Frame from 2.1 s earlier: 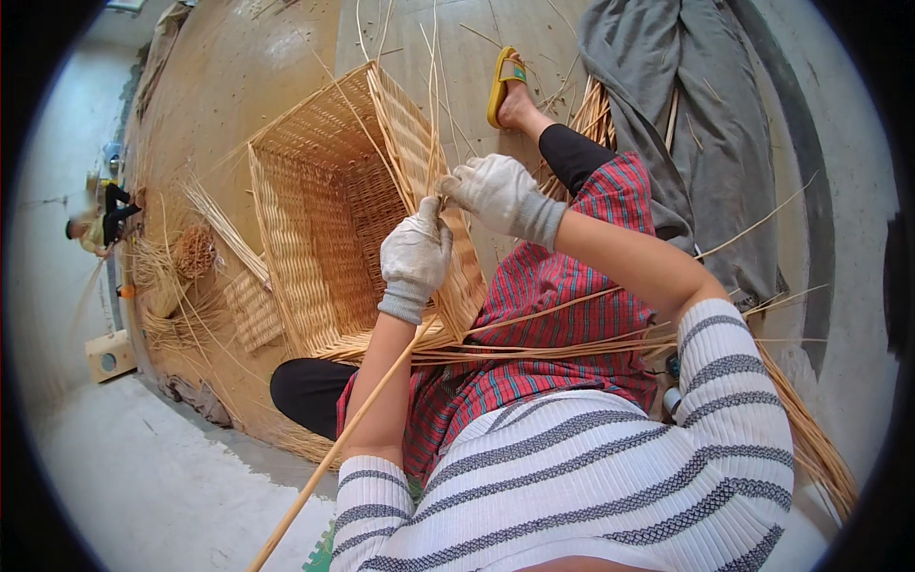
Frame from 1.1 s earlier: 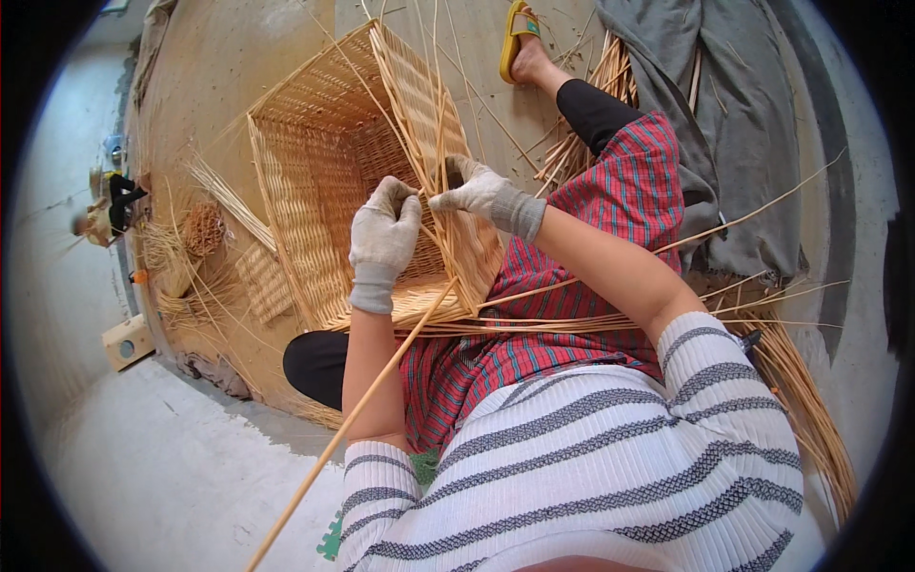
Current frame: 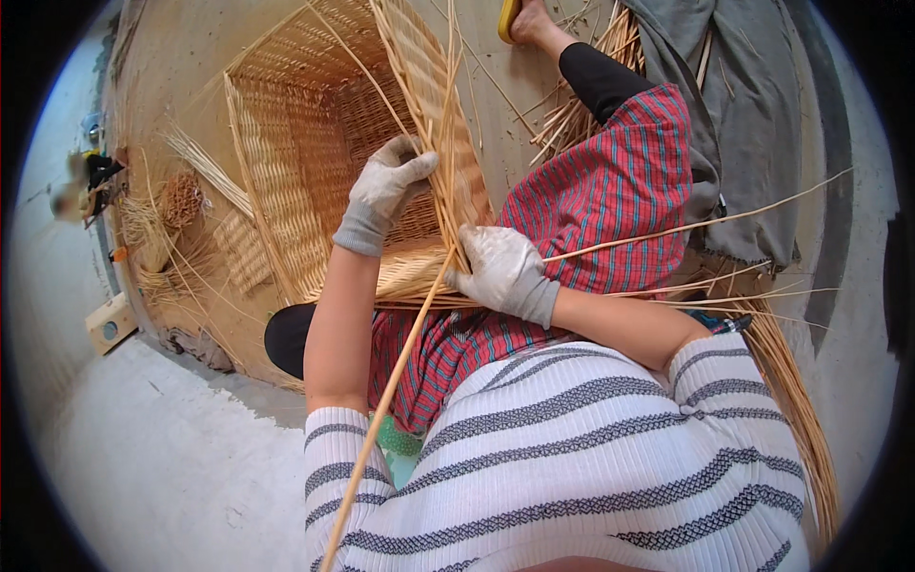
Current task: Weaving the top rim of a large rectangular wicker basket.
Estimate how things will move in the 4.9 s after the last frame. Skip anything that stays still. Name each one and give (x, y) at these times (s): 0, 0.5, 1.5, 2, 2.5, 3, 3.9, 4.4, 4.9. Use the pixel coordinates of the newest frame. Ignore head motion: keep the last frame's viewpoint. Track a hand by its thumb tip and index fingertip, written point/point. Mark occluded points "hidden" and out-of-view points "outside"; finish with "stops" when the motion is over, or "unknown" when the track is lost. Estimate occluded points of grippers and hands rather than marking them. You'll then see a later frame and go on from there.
large rectangular wicker basket: (355, 146) (354, 160) (343, 147) (335, 154) (340, 160) (335, 149) (345, 148) (350, 143) (351, 140)
left hand: (431, 157)/(430, 146) (434, 164)/(411, 135) (438, 174)/(418, 148) (463, 178)/(432, 136) (459, 172)/(433, 132) (421, 145)/(367, 110) (378, 165)/(389, 149) (388, 170)/(400, 162) (377, 163)/(387, 156)
right hand: (444, 271)/(472, 249) (443, 263)/(465, 241) (405, 110)/(411, 101) (388, 17)/(400, 7) (407, 68)/(403, 56) (506, 109)/(536, 118) (428, 224)/(407, 189) (451, 167)/(430, 122) (450, 166)/(434, 125)

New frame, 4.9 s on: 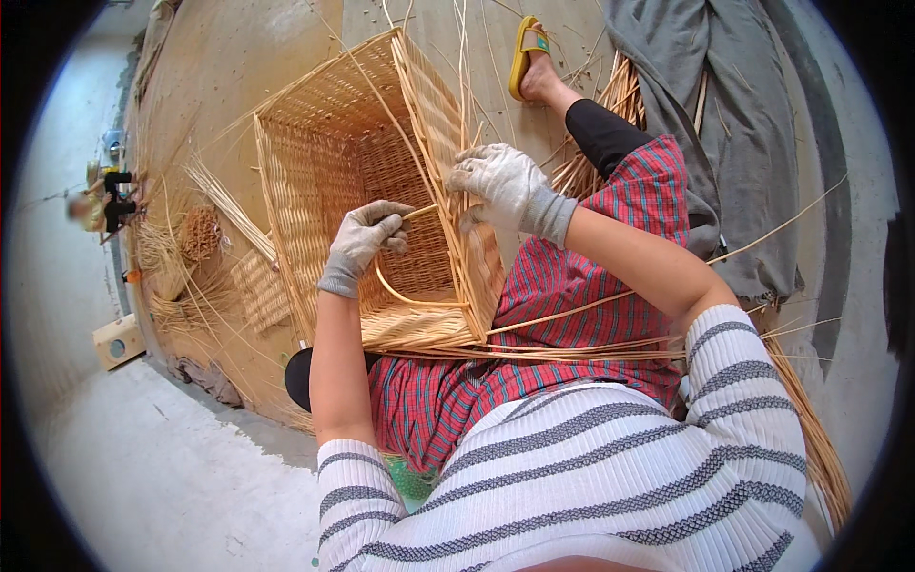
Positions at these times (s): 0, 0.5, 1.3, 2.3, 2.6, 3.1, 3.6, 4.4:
large rectangular wicker basket: (375, 194) (373, 193) (373, 204) (368, 235) (372, 258) (374, 252) (370, 236) (368, 227)
left hand: (398, 217)/(408, 211) (432, 201)/(445, 193) (428, 158)/(405, 158) (490, 316)/(467, 322) (505, 347)/(457, 332) (494, 371)/(458, 315) (434, 219)/(420, 192) (457, 220)/(426, 170)
right hand: (467, 223)/(452, 184) (467, 224)/(451, 185) (504, 108)/(505, 96) (439, 253)/(467, 214) (460, 295)/(488, 261) (469, 351)/(494, 324) (467, 182)/(475, 192) (444, 299)/(467, 266)

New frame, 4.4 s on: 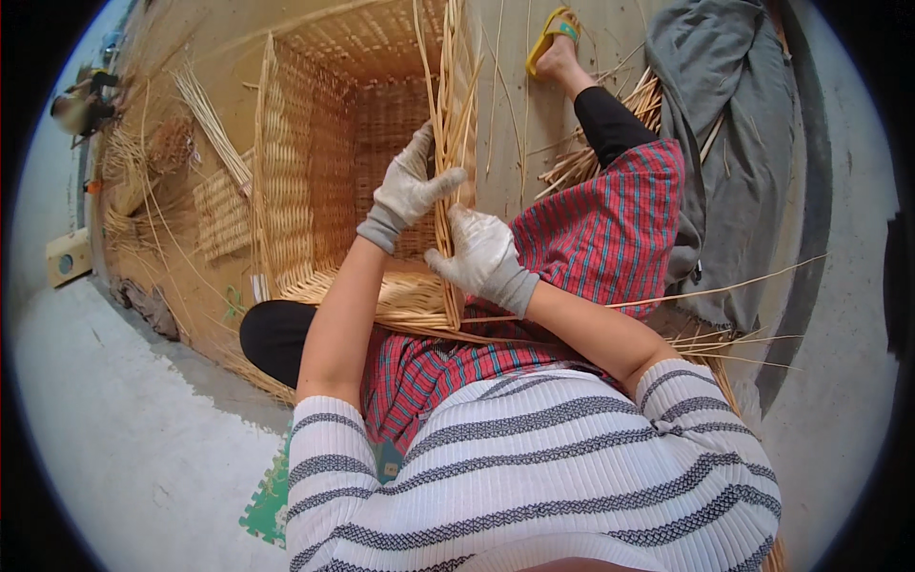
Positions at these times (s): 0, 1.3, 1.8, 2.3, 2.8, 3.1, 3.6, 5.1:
large rectangular wicker basket: (366, 160) (340, 169) (356, 158) (366, 153) (370, 146) stops
left hand: (466, 173)/(442, 118) (473, 165)/(434, 118) (461, 132)/(463, 136) (466, 151)/(458, 145) (465, 161)/(461, 143) (474, 154)/(463, 152) (474, 157)/(463, 155) (424, 150)/(421, 154)
right hand: (427, 253)/(457, 225) (475, 125)/(485, 114) (491, 153)/(473, 127) (517, 179)/(507, 175) (489, 111)/(489, 101) (492, 137)/(488, 126) (488, 165)/(492, 158) (426, 164)/(438, 134)

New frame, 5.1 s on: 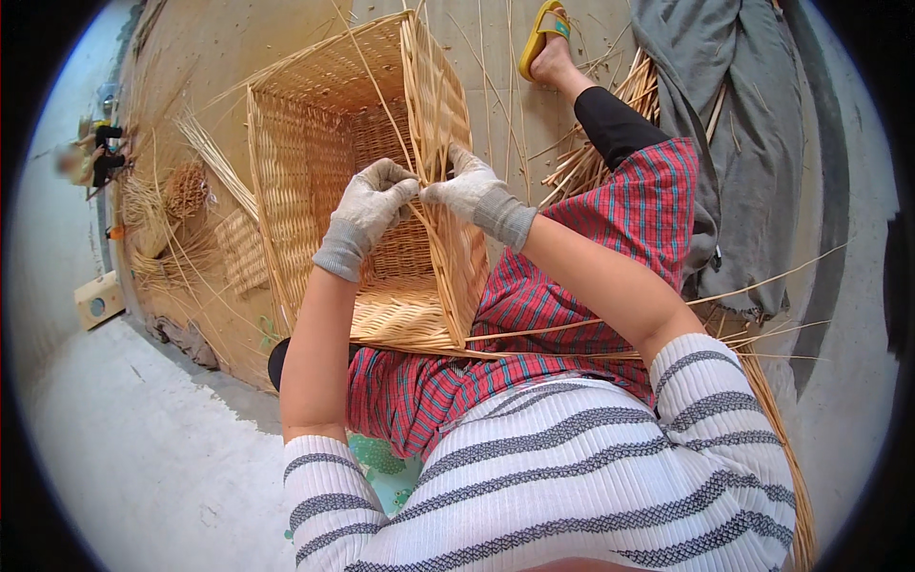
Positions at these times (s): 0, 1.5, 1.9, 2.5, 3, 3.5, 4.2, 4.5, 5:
large rectangular wicker basket: (366, 186) (364, 190) (361, 190) (351, 185) (348, 190) (353, 178) (355, 193) (362, 204) (359, 203)
left hand: (412, 184)/(410, 187) (430, 183)/(437, 192) (427, 174)/(429, 177) (433, 182)/(435, 170) (429, 170)/(431, 172) (447, 134)/(421, 98) (434, 156)/(411, 117) (453, 174)/(433, 144) (449, 169)/(428, 146)
right hand: (419, 194)/(429, 159) (437, 226)/(469, 178) (429, 279)/(458, 250) (433, 137)/(428, 130) (455, 102)/(467, 87) (409, 95)/(424, 82) (411, 248)/(440, 215) (464, 166)/(460, 151) (452, 150)/(439, 132)

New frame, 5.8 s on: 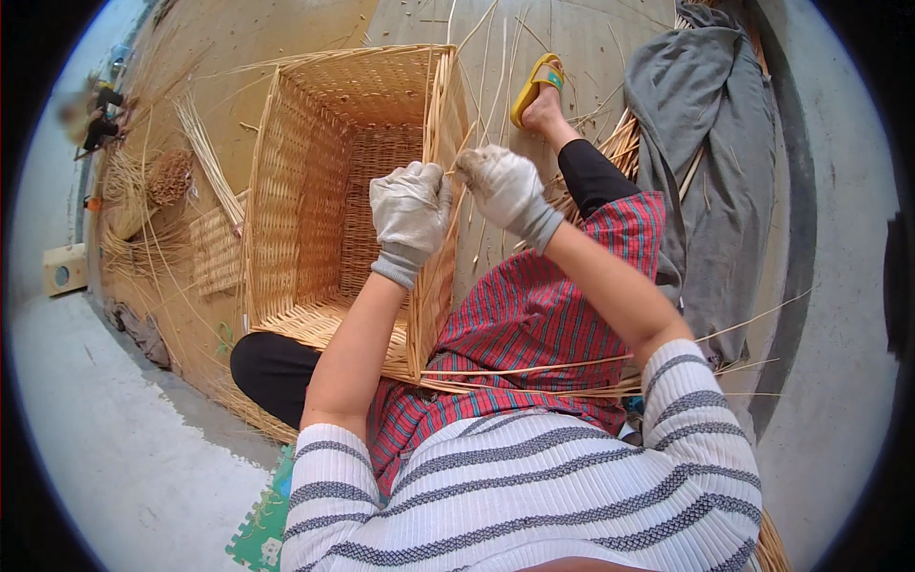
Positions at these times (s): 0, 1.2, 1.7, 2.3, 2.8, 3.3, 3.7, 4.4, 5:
left hand: (447, 183)/(439, 184) (411, 178)/(411, 176) (426, 172)/(423, 169) (415, 181)/(421, 185) (421, 175)/(423, 177) (448, 161)/(426, 124) (447, 162)/(431, 129) (448, 132)/(439, 128) (435, 125)/(435, 120)
right hand: (465, 179)/(463, 168) (413, 189)/(434, 172) (416, 184)/(440, 161) (431, 198)/(439, 169) (399, 291)/(430, 256) (438, 125)/(439, 120) (438, 121)/(430, 107) (466, 120)/(462, 112) (437, 120)/(448, 106)

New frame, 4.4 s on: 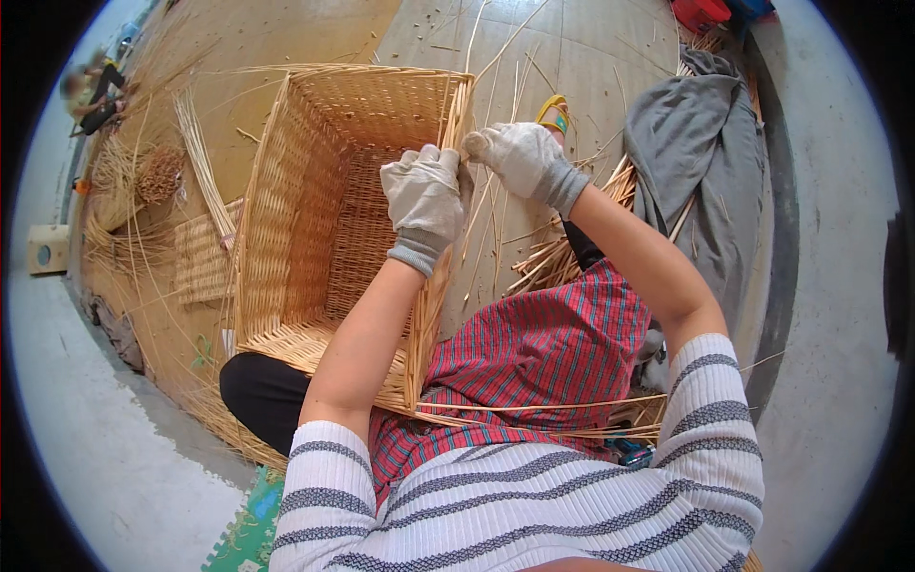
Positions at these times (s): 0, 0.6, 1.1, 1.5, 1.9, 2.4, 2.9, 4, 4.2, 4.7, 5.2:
large rectangular wicker basket: (355, 232) (363, 221) (362, 217) (365, 216) (367, 216) (360, 217) (353, 228) (351, 230) (354, 225) (356, 216) (360, 207)
left hand: (463, 169)/(455, 164) (451, 160)/(451, 155) (426, 161)/(425, 160) (434, 166)/(431, 164) (439, 154)/(432, 154) (426, 167)/(431, 167) (440, 167)/(434, 168) (455, 221)/(440, 177) (449, 210)/(443, 171) (448, 231)/(428, 167) (413, 183)/(408, 162)
right hand: (482, 159)/(478, 150) (452, 154)/(462, 141) (425, 170)/(446, 155) (425, 173)/(449, 153) (419, 182)/(454, 147) (405, 295)/(444, 261) (429, 258)/(449, 238) (418, 142)/(426, 141) (415, 138)/(425, 133) (392, 317)/(432, 286) (400, 325)/(442, 301)

